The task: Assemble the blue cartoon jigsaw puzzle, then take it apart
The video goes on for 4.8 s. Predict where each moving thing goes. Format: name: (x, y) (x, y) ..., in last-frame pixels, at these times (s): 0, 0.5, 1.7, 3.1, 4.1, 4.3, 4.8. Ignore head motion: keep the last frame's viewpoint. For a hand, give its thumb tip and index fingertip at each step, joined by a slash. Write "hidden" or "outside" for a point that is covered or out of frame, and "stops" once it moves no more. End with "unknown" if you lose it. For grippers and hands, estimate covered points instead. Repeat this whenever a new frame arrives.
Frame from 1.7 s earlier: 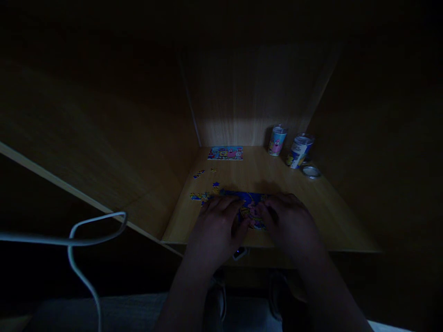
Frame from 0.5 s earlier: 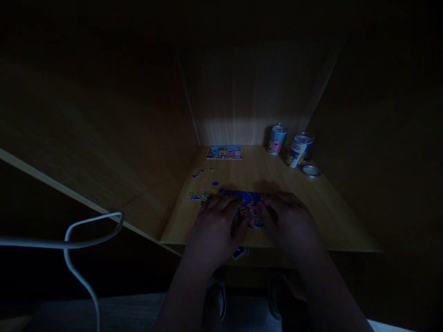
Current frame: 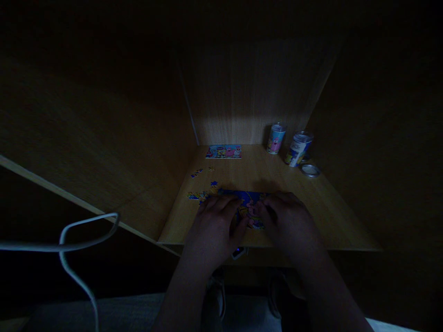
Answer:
left hand: (244, 219)/(246, 205) (245, 219)/(246, 205) (245, 219)/(247, 206) (244, 219)/(245, 206) (227, 204)/(230, 194) (233, 207)/(241, 203) (237, 214)/(246, 205)

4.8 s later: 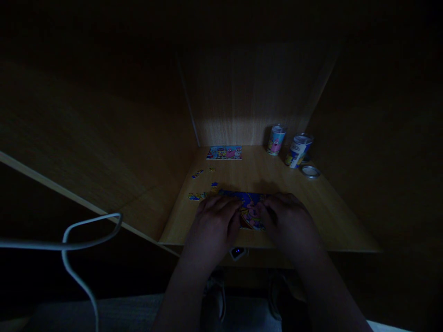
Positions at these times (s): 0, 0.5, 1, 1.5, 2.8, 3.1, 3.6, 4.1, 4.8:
left hand: (237, 215)/(247, 206) (243, 216)/(249, 210) (243, 218)/(250, 209) (243, 218)/(251, 206) (245, 222)/(249, 207) (245, 221)/(250, 206) (205, 202)/(211, 187) (180, 220)/(198, 206) (207, 217)/(216, 215)

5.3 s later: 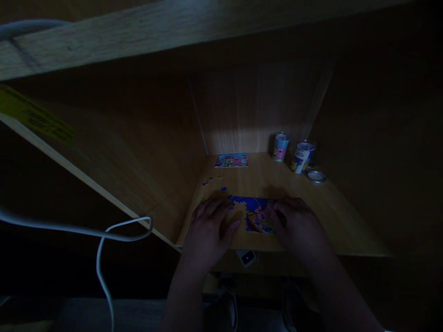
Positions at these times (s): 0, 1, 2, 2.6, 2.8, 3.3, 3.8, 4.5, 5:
small blue jigsaw piece: (231, 206) (232, 204) (233, 202) (230, 197) (230, 197) (232, 200) (239, 213) (240, 213) (233, 210)
left hand: (235, 221)/(234, 207) (238, 222)/(237, 211) (239, 223)/(241, 211) (230, 212)/(229, 210) (230, 212)/(224, 201) (234, 218)/(236, 204) (236, 217)/(234, 218) (234, 217)/(237, 214) (232, 213)/(229, 217)

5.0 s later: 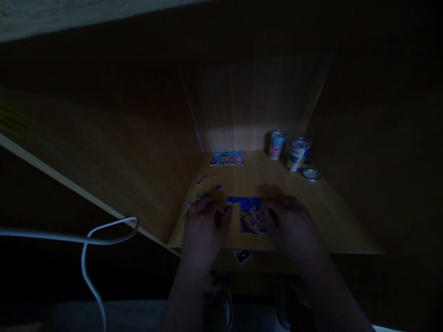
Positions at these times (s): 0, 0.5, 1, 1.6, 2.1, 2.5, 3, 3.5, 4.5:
left hand: (226, 212)/(223, 217) (226, 212)/(227, 208) (224, 210)/(224, 207) (226, 211)/(225, 208) (228, 211)/(226, 210) (228, 210)/(224, 206) (228, 211)/(226, 208) (230, 211)/(229, 208) (231, 211)/(231, 206)

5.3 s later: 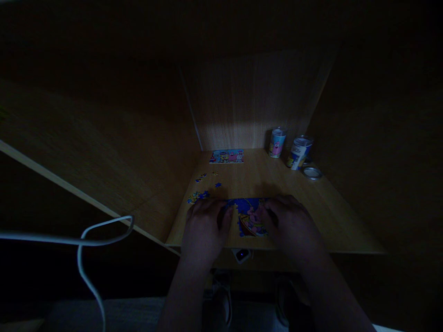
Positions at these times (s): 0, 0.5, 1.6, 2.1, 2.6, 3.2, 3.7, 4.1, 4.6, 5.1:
dark blue jigsaw piece: hidden hidden (205, 208) (205, 208) (205, 208) (205, 208) (210, 217) (219, 218) (227, 215) (231, 211)
left hand: (229, 209)/(229, 207) (229, 210)/(229, 208) (268, 287)/(271, 261) unknown

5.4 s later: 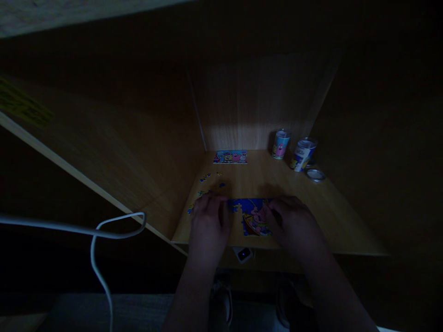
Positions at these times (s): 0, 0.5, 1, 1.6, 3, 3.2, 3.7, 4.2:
left hand: (223, 207)/(228, 202) (228, 207)/(230, 205) (233, 212)/(232, 209) (234, 212)/(234, 215) (235, 213)/(239, 215) stops

